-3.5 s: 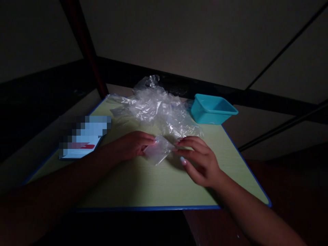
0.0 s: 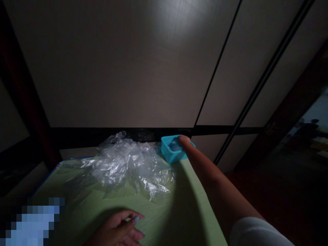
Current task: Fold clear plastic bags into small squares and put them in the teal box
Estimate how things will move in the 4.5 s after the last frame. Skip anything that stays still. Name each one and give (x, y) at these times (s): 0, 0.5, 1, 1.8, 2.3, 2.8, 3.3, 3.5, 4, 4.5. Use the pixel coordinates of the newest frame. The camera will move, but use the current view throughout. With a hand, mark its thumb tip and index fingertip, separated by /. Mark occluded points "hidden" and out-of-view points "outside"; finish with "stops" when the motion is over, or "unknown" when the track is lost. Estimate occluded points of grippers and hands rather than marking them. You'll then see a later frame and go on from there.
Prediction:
clear plastic bag: hidden hidden hidden (132, 166) (134, 173) (133, 223) (127, 231) (121, 198) outside outside
left hand: (140, 214)/(141, 219) (137, 208)/(141, 219) (135, 207)/(140, 218) (129, 198)/(128, 198) (117, 188)/(122, 189) (106, 184)/(134, 198) unknown

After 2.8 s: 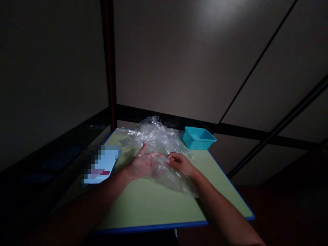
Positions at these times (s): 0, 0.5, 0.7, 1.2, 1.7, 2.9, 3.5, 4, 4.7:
clear plastic bag: (162, 171) (158, 173) (156, 153) (155, 188) (152, 182) (153, 187) (154, 183) (149, 179) (150, 180)
right hand: (166, 161)/(169, 164) (173, 155)/(172, 160) (178, 149)/(174, 152) (167, 163)/(168, 167) (169, 163)/(172, 166) (171, 167)/(172, 165) (169, 162)/(170, 159) (169, 175)/(162, 162) (170, 178)/(163, 180)

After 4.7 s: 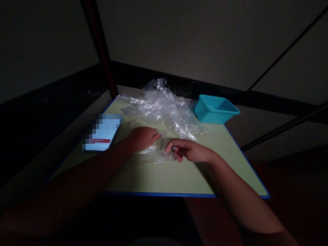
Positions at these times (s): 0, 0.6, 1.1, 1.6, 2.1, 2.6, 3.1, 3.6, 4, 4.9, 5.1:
right hand: (175, 151)/(167, 152) (182, 158)/(177, 156) (175, 167)/(180, 161) (177, 160)/(178, 160) (177, 139)/(181, 140) (179, 138)/(176, 137) (170, 152)/(167, 161) (168, 155)/(159, 162) (168, 156)/(160, 156) (180, 175)/(158, 164) (179, 175)/(155, 163)

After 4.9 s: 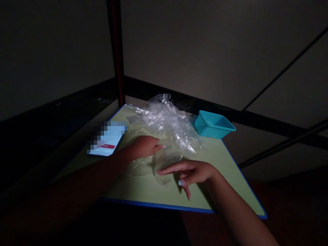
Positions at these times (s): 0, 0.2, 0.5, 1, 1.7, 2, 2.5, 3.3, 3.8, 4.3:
left hand: (164, 147)/(156, 149) (164, 149)/(155, 149) (164, 148)/(155, 150) (164, 147)/(155, 149) (164, 147)/(154, 150) (163, 147)/(155, 150) (162, 137)/(156, 142) (154, 123)/(158, 131) (158, 125)/(159, 132) (156, 124)/(155, 131)
right hand: (181, 186)/(160, 173) (179, 186)/(157, 173) (180, 196)/(152, 176) (177, 194)/(154, 170) (178, 220)/(148, 185) (195, 200)/(156, 187) (170, 154)/(167, 150) (162, 178)/(160, 150) (163, 182)/(160, 152) (163, 184)/(160, 153)

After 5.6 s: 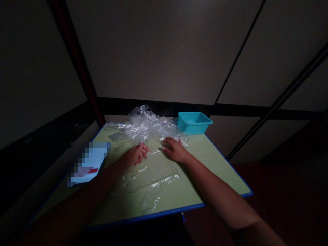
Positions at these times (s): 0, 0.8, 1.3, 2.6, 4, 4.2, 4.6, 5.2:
left hand: (144, 142)/(148, 152) (141, 152)/(138, 148) (141, 152)/(136, 146) (143, 154)/(143, 150) (141, 148)/(138, 148) (142, 149)/(138, 149) (145, 150)/(141, 150) (146, 149)/(143, 147)
right hand: (163, 150)/(162, 143) (158, 164)/(156, 154) (159, 165)/(157, 152) (159, 159)/(158, 151) (160, 153)/(158, 144) (163, 153)/(160, 142) (160, 155)/(161, 141) (163, 153)/(162, 155)

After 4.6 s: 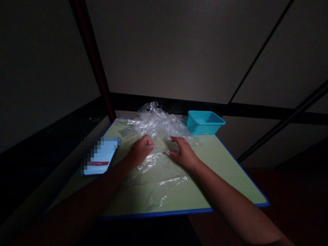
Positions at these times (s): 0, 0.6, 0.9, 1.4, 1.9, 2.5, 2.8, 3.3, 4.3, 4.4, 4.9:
left hand: (153, 147)/(149, 146) (154, 146)/(151, 143) (150, 142)/(149, 138) (148, 139)/(149, 136) (157, 176)/(159, 147) (158, 155)/(159, 142) (158, 168)/(160, 147) (156, 146)/(160, 144) (156, 145)/(156, 161) (156, 146)/(157, 162) (164, 166)/(156, 164)
right hand: (168, 153)/(169, 139) (171, 150)/(170, 153) (171, 151)/(170, 153) (171, 147)/(170, 147) (166, 164)/(166, 158) (153, 208)/(152, 193) (150, 212)/(152, 198) (152, 190)/(158, 187) (151, 196)/(154, 193) (152, 190)/(156, 188) (159, 164)/(163, 165)

